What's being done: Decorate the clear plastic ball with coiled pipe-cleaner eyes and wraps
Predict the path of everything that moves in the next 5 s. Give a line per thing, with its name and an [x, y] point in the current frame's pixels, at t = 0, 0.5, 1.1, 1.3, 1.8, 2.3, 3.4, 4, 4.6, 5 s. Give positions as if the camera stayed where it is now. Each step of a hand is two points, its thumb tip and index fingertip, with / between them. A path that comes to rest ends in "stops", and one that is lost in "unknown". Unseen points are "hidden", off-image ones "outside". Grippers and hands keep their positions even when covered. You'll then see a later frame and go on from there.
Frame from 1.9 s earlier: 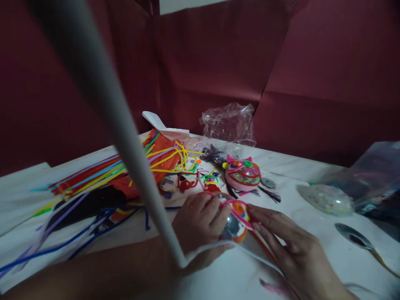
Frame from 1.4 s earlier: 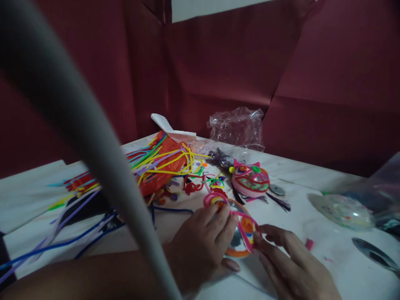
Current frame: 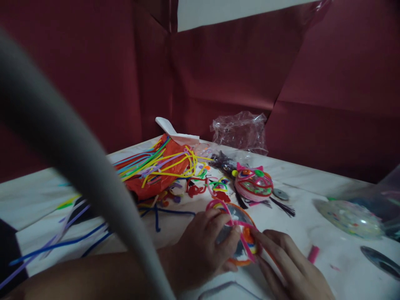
clear plastic ball with orange and blue wraps: [235, 238] [237, 234] [237, 233] [237, 231] [236, 232] [237, 232] stops
pink coiled pipe-cleaner eye: [248, 240] [249, 231] [250, 229] [250, 228] [248, 227] [249, 227] [252, 225] [250, 226] [252, 227] [254, 228]
pink coiled pipe-cleaner eye: [217, 209] [218, 205] [218, 203] [218, 201] [218, 202] [218, 201] [216, 201] [217, 201] [217, 201] [219, 205]
left hand: [244, 276]/[240, 230] [250, 274]/[241, 220] [253, 273]/[238, 212] [255, 273]/[239, 213] [255, 267]/[238, 211] [252, 268]/[238, 212] [246, 265]/[235, 212] [249, 265]/[233, 214] [247, 262]/[236, 213] [246, 256]/[242, 216]
right hand: [263, 260]/[249, 235] [262, 249]/[248, 223] [264, 248]/[246, 225] [260, 247]/[247, 225] [255, 245]/[244, 228] [255, 246]/[246, 228] [261, 239]/[257, 218] [260, 226]/[259, 220] [261, 240]/[250, 217] [262, 243]/[251, 221]

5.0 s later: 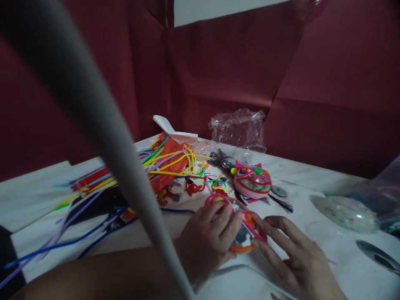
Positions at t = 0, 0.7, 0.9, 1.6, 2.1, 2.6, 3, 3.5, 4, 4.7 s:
clear plastic ball with orange and blue wraps: [239, 229] [244, 235] [247, 238] [237, 230] [235, 228] [234, 226] [236, 225] [236, 224] [239, 229] [245, 247]
pink coiled pipe-cleaner eye: [253, 225] [261, 244] [261, 242] [262, 236] [256, 235] [255, 232] [302, 234] [294, 243] [290, 246] [290, 246]
pink coiled pipe-cleaner eye: [218, 203] [225, 215] [228, 216] [220, 206] [219, 204] [218, 202] [216, 202] [216, 202] [220, 206] [243, 229]
left hand: [245, 253]/[241, 213] [257, 279]/[250, 239] [255, 272]/[254, 246] [242, 252]/[242, 226] [242, 250]/[240, 222] [243, 250]/[241, 215] [239, 251]/[239, 217] [231, 251]/[237, 218] [237, 256]/[243, 224] [245, 243]/[232, 206]
right hand: [261, 240]/[250, 219] [271, 262]/[261, 241] unknown

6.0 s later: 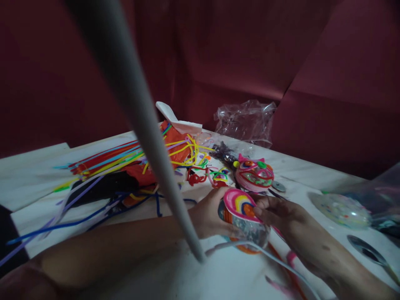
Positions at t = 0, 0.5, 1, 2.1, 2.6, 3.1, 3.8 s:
pink coiled pipe-cleaner eye: [242, 206] [252, 203] [250, 205] [236, 207] [239, 209] [235, 205] [238, 209]
right hand: [253, 204]/[254, 213] [266, 203]/[267, 211] [263, 206]/[263, 213] [243, 210]/[253, 215] [252, 210]/[257, 218] [251, 210]/[248, 199] [251, 212]/[245, 197]

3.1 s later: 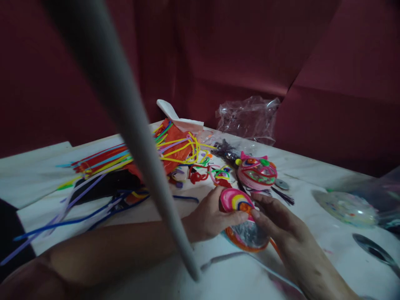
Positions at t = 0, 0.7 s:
left hand: [250, 216]/[241, 201] [246, 215]/[237, 187]

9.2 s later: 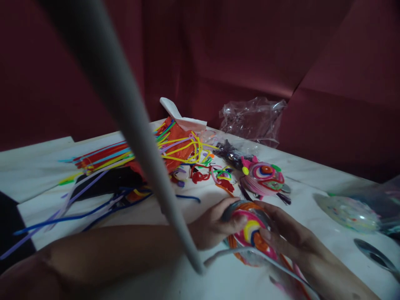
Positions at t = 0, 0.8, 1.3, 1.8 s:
pink coiled pipe-cleaner eye: [251, 232] [249, 229] [250, 228] [251, 220]
left hand: [249, 223]/[247, 205] [241, 210]/[245, 204] stops
right hand: [259, 223]/[249, 205] [257, 232]/[252, 206] [258, 229]/[252, 207] [258, 225]/[253, 205]

